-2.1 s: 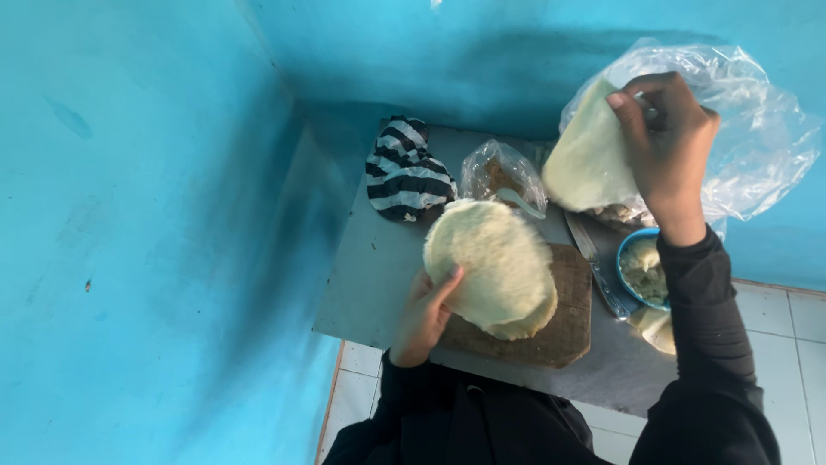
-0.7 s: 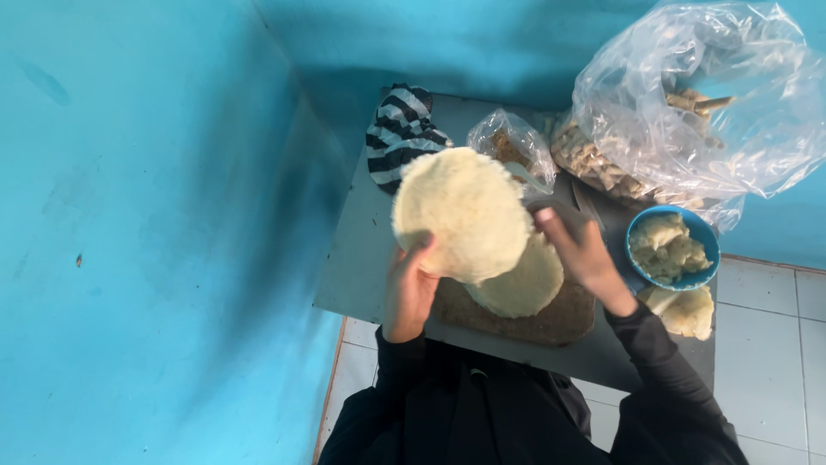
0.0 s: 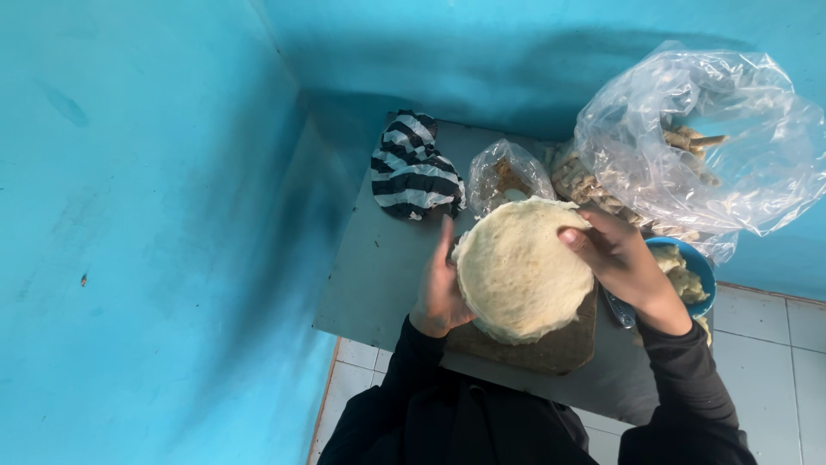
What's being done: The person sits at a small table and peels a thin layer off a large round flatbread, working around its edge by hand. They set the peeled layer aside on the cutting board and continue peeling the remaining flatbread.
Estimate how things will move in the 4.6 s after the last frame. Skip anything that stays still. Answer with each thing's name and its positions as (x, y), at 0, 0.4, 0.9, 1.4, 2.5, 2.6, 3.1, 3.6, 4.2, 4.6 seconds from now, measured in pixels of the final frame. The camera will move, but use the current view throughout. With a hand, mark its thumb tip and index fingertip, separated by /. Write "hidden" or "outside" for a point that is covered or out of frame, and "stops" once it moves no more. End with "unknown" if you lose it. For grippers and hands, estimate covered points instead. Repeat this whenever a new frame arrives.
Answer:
stack of round flatbread layers: (523, 269) (523, 247) (529, 225) (502, 236) (517, 240) (515, 235) (509, 232) (512, 230) (534, 252) (585, 246)
left hand: (442, 224)/(506, 229) (461, 226)/(514, 223) (475, 237)/(515, 234) (459, 244)/(487, 236) (484, 254)/(511, 248) (487, 254)/(518, 250) (474, 257)/(501, 232) (480, 253)/(502, 232) (511, 266)/(530, 240) (572, 273)/(582, 244)
right hand: (564, 236)/(560, 230) (559, 224)/(586, 197) (498, 291)/(507, 267) (486, 297)/(494, 280) (520, 271)/(523, 262) (513, 281)/(521, 261) (528, 257)/(529, 253) (494, 271)/(511, 246) (547, 269)/(555, 238) (584, 273)/(598, 255)

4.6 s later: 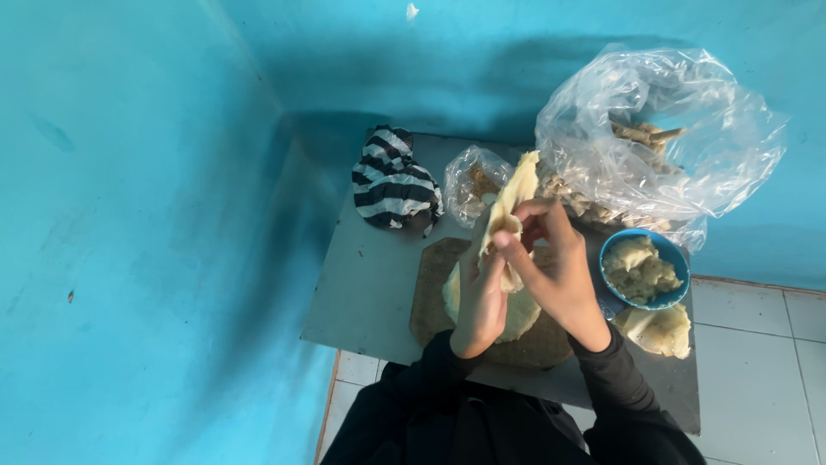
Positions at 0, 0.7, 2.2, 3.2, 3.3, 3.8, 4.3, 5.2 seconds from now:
stack of round flatbread layers: (507, 217) (509, 242) (469, 224) (461, 224) stops
left hand: (498, 242)/(511, 218) (485, 238)/(488, 217) (439, 223)/(465, 211) (430, 207)/(447, 195) (430, 208)/(448, 194) (444, 220)/(449, 199) (442, 214)/(457, 205) (429, 217)/(450, 206)
right hand: (504, 239)/(516, 222) (521, 244)/(525, 233) (461, 205)/(471, 192) (459, 208)/(461, 189) (467, 202)/(469, 186) (473, 184)/(484, 176) (487, 172)/(492, 166) (469, 183)/(483, 180)

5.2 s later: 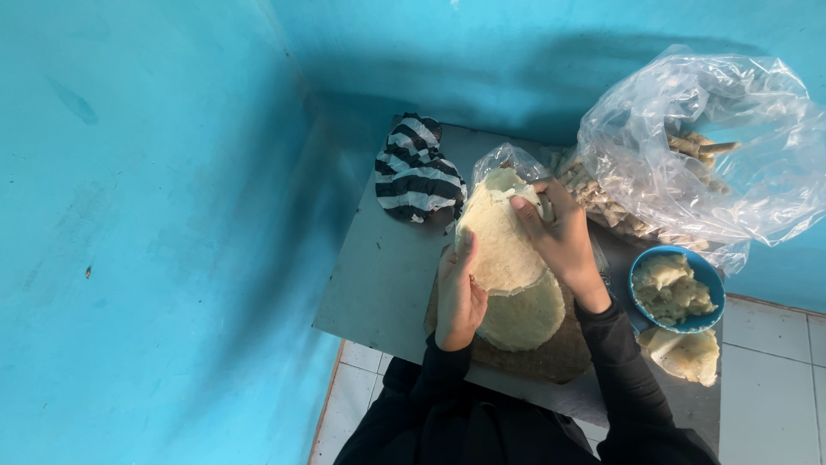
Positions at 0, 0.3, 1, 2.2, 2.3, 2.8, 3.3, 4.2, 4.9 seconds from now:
stack of round flatbread layers: (498, 243) (500, 246) (497, 245) (491, 252) (491, 250) (490, 253) (484, 254) stops
left hand: (465, 236)/(487, 223) (477, 241)/(494, 227) (484, 247)/(501, 240) (483, 246)/(477, 226) (477, 244)/(477, 224) (472, 240)/(481, 226) (465, 239)/(468, 229) (470, 245)/(468, 244) (468, 244)/(466, 236)
right hand: (512, 201)/(526, 198) (494, 227)/(513, 196) (506, 218)/(512, 205) (491, 238)/(497, 225) (499, 238)/(499, 224) (502, 223)/(506, 207) (511, 221)/(515, 211) (493, 233)/(491, 219) (492, 226)/(499, 214)

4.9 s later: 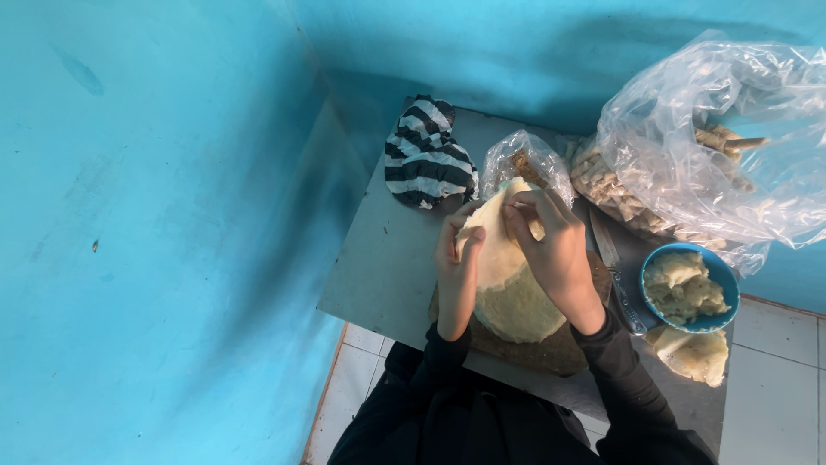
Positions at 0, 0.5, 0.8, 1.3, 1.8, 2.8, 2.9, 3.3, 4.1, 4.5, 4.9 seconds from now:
stack of round flatbread layers: (494, 238) (492, 236) (497, 234) (492, 229) (495, 229) (493, 232) (492, 231) (493, 230) (497, 231) (486, 220) (491, 229)
thin round flatbread layer: hidden hidden hidden hidden hidden hidden hidden hidden (513, 208) (500, 193) (495, 191)
left hand: (481, 231)/(479, 222) (476, 229)/(466, 239) (484, 233)/(477, 239) (481, 234)/(476, 242) (484, 235)/(475, 243) (481, 239)/(470, 244) (479, 239)/(469, 243) (482, 242)/(470, 242) (479, 232)/(477, 227) (475, 225)/(475, 207) (460, 221)/(477, 210)
right hand: (508, 213)/(516, 201) (500, 223)/(506, 209) (505, 219)/(519, 207) (503, 218)/(504, 200) (512, 211)/(519, 202) (512, 207)/(527, 196) (515, 213)/(513, 200) (500, 212)/(524, 189) (522, 201)/(529, 193) (495, 215)/(495, 199) (502, 205)/(514, 198)

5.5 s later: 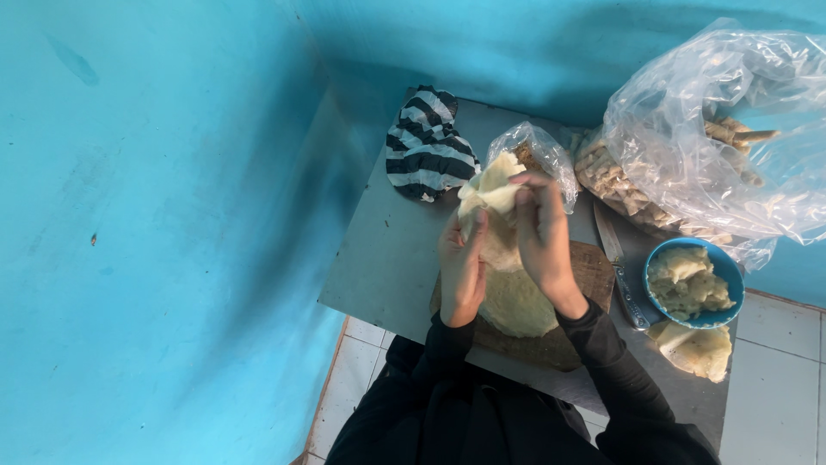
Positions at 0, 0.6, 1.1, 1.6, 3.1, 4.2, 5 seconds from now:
stack of round flatbread layers: (493, 222) (494, 217) (488, 218) (486, 208) (424, 275) (418, 277) (441, 283)
thin round flatbread layer: (501, 185) (509, 187) (505, 182) (542, 158) (487, 374) (475, 382) (508, 379)
left hand: (480, 216)/(484, 194) (478, 220)/(480, 207) (467, 226)/(466, 201) (467, 220)/(463, 211) (404, 295)/(404, 270) (399, 297)/(398, 269) (419, 302)/(419, 273)
right hand: (521, 195)/(516, 181) (493, 215)/(521, 174) (512, 194)/(530, 185) (587, 158)/(576, 148) (516, 299)/(519, 275) (485, 299)/(482, 283) (558, 351)/(548, 336)

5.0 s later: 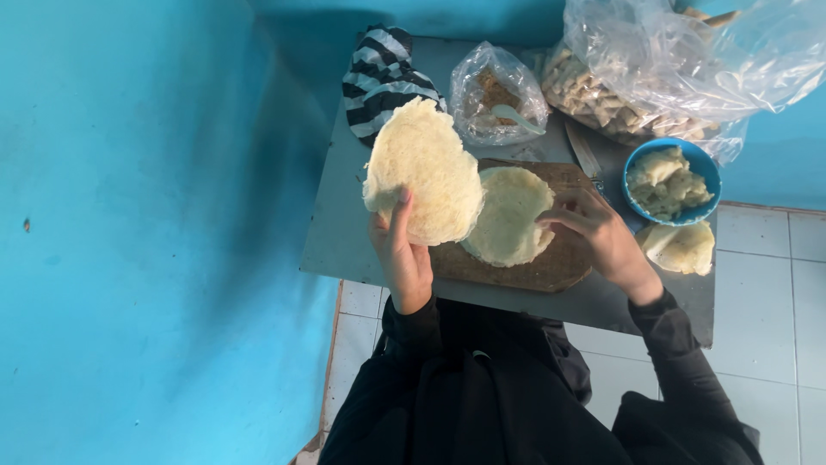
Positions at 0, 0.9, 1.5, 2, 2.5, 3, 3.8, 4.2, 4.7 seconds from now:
stack of round flatbread layers: (423, 174) (449, 178) (471, 159) (462, 168) (447, 155) (431, 144) (455, 147) (464, 154) (451, 153)
thin round flatbread layer: (508, 216) (487, 216) stops
left hand: (403, 194)/(399, 171) (424, 194)/(422, 172) (442, 220)/(452, 191) (450, 218)/(455, 198) (459, 204)/(458, 184) (466, 197)/(435, 165) (479, 200)/(470, 178) (477, 203)/(471, 183) (478, 191)/(455, 163)
right hand: (554, 234)/(543, 220) (543, 230)/(538, 200) (521, 138)/(514, 120) (484, 192)/(482, 159) (483, 219)/(471, 173) (448, 187)/(459, 158) (470, 167)/(481, 154) (484, 158)/(493, 143) (474, 188)/(480, 142)

